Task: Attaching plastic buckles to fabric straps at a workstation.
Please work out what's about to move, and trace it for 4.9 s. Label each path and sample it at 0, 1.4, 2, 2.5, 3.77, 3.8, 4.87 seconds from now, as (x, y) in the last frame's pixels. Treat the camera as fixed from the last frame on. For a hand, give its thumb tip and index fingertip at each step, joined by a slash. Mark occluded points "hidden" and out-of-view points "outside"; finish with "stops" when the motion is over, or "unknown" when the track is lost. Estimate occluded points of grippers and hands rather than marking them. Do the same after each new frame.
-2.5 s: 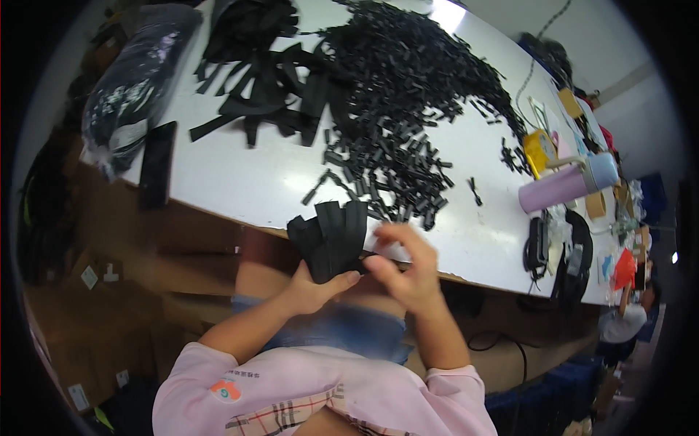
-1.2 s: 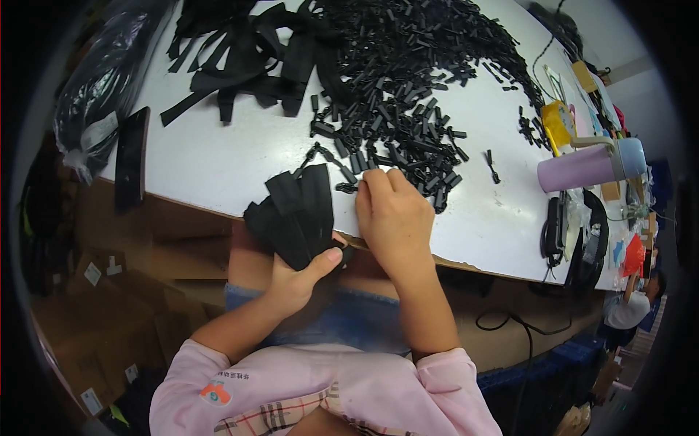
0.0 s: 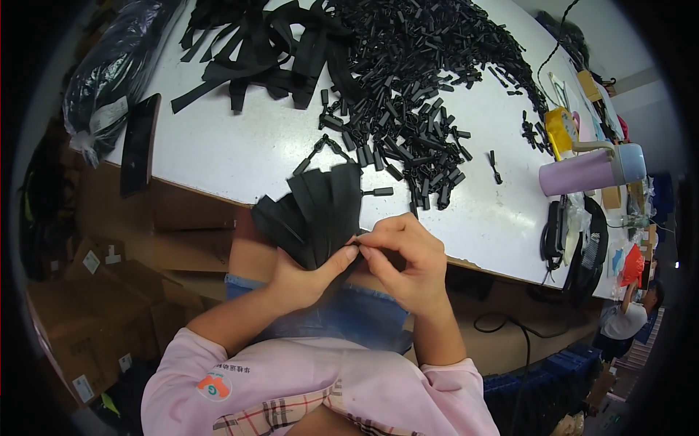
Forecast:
black plastic zipper pull: (378, 192) (378, 192) (378, 192) (378, 192) (358, 226) (359, 226) (354, 208)
right hand: (371, 248)/(369, 238) (362, 256)/(363, 254) (351, 265)/(361, 262) (363, 251)/(367, 234) (369, 235)/(373, 230) (367, 238)/(372, 233) (363, 245)/(369, 233)

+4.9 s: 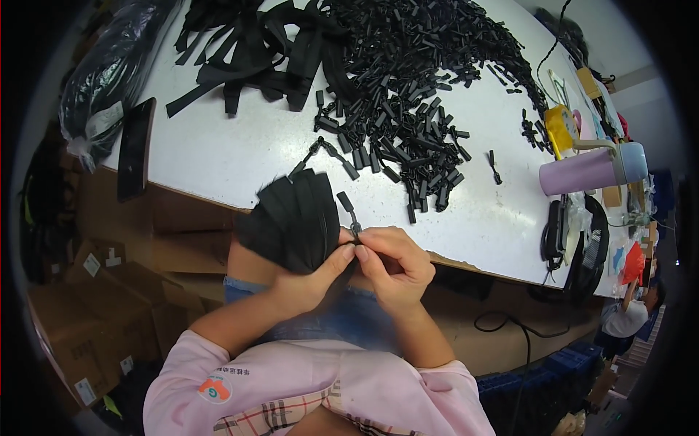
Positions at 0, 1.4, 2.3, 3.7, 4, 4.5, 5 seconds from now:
bundle of black fabric straps: (295, 222) (298, 224) (306, 224) (295, 252) (304, 222) (308, 218) (314, 218)
black plastic zipper pull: (349, 211) (359, 224) hidden hidden hidden hidden hidden
black plastic zipper pull: (442, 199) (442, 199) (442, 199) (442, 199) (442, 199) (444, 196) (444, 215)
right hand: (359, 249)/(365, 236) (358, 252)/(361, 251) (357, 253)/(363, 244) (367, 261)/(362, 258) (417, 230)/(423, 221) (437, 217)/(445, 207) (442, 219)/(447, 208)

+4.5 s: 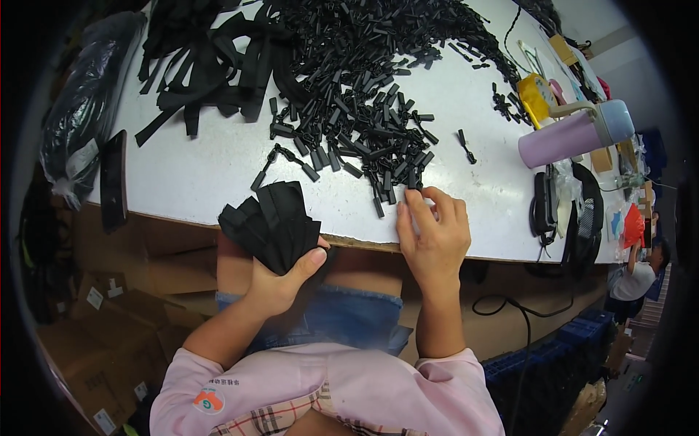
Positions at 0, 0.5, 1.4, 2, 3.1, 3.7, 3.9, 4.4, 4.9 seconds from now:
bundle of black fabric straps: (274, 227) (280, 226) (267, 236) (270, 229) (282, 222) (278, 281) (275, 224) (285, 221) (282, 224)
black plastic zipper pull: (413, 184) (412, 204) (327, 227) hidden hidden hidden hidden hidden hidden
black plastic zipper pull: hidden hidden hidden hidden hidden hidden hidden (389, 220) (333, 218)
left hand: (323, 254)/(322, 241) (331, 257)/(329, 239) (326, 254)/(327, 230) (326, 253)/(331, 232) (321, 256)/(321, 234) (336, 277)/(337, 263) (325, 255)/(328, 245) (335, 252)/(332, 238) (338, 252)/(332, 237)
right hand: (410, 207)/(416, 195) (412, 210)/(416, 197) (340, 252)/(344, 242) (339, 254)/(339, 250) (320, 248)/(319, 224) (346, 260)/(342, 261) (372, 231)/(371, 222) (394, 230)/(394, 221) (353, 245)/(355, 235)

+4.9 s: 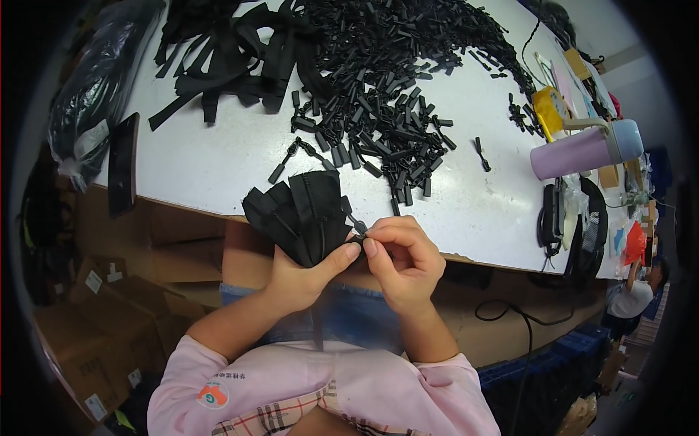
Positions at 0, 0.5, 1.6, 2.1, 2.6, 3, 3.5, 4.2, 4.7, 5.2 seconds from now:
bundle of black fabric straps: (299, 218) (284, 220) (294, 218) (293, 225) (262, 211) (301, 218) (290, 220) (287, 220) (301, 300) (288, 214)
left hand: (353, 250)/(348, 234) (345, 243)/(347, 222) (346, 246)/(355, 229) (344, 249)/(350, 233) (319, 226)/(325, 221) (339, 253)/(340, 229) (343, 267)/(336, 238) (340, 256)/(334, 236) (348, 271)/(343, 265) (335, 244)/(334, 228)
right hand: (370, 243)/(372, 234) (357, 244)/(362, 236) (361, 241)/(358, 243) (356, 251)/(351, 248) (328, 273)/(342, 268) (331, 253)/(339, 224) (351, 261)/(354, 257) (356, 255)/(359, 255) (352, 255)/(352, 260) (410, 188)/(416, 176)

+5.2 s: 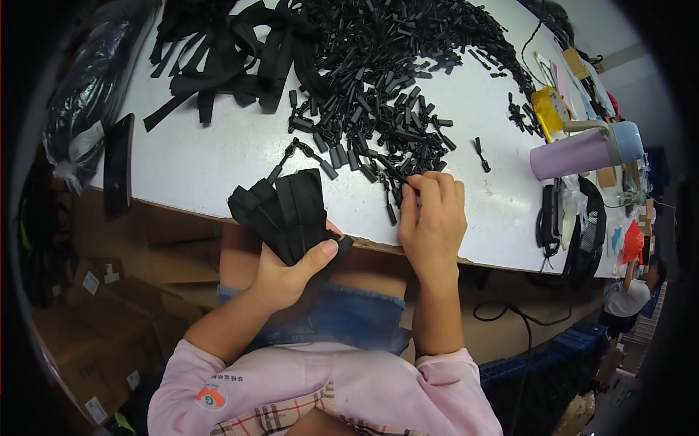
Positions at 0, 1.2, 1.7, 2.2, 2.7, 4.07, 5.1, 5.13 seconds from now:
bundle of black fabric straps: (286, 216) (280, 242) (266, 243) (279, 236) (279, 241) (285, 225) (265, 225) (268, 219)
black plastic zipper pull: (413, 189) (356, 246) (338, 258) hidden hidden hidden hidden hidden
left hand: (335, 246)/(334, 230) (344, 270)/(342, 250) (333, 272)/(332, 250) (337, 264)/(346, 243) (338, 266)/(342, 247) (326, 269)/(322, 239) (322, 254)/(324, 241) (314, 245)/(316, 232)
right hand: (410, 188)/(416, 177) (362, 274)/(364, 261) (346, 271)/(348, 264) (346, 263)/(352, 261) (344, 266)/(343, 264) (322, 263)/(326, 255) (355, 229)/(360, 225) (361, 215)/(369, 208)

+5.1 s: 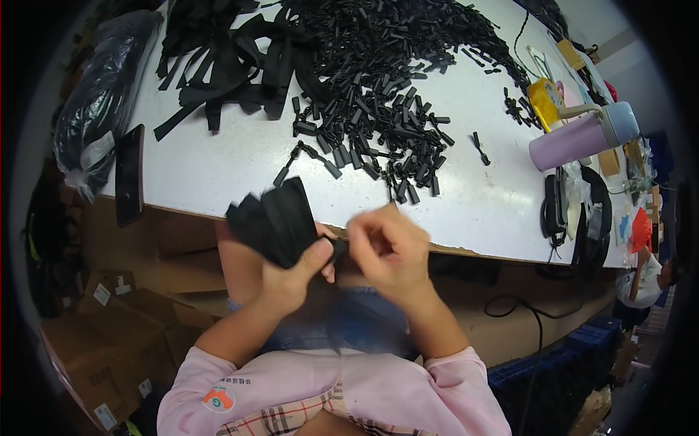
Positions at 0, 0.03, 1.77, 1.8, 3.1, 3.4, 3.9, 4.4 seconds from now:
bundle of black fabric straps: (275, 222) (278, 217) (280, 221) (279, 221) (282, 228) (269, 206) (277, 214) (280, 269)
black plastic zipper pull: (391, 196) (390, 197) (353, 217) (351, 216) hidden hidden hidden hidden
left hand: (329, 248)/(331, 236) (322, 240)/(324, 229) (340, 238)/(338, 214) (338, 238)/(336, 214) (336, 240)/(341, 233) (314, 222)/(319, 218) (318, 252)/(328, 215) (337, 261)/(336, 251)
right hand: (361, 224)/(364, 220) (365, 210)/(373, 203) (351, 240)/(355, 231) (351, 240)/(355, 231) (346, 249)/(353, 245) (324, 278)/(331, 264) (339, 251)/(343, 245) (344, 251)/(341, 253)

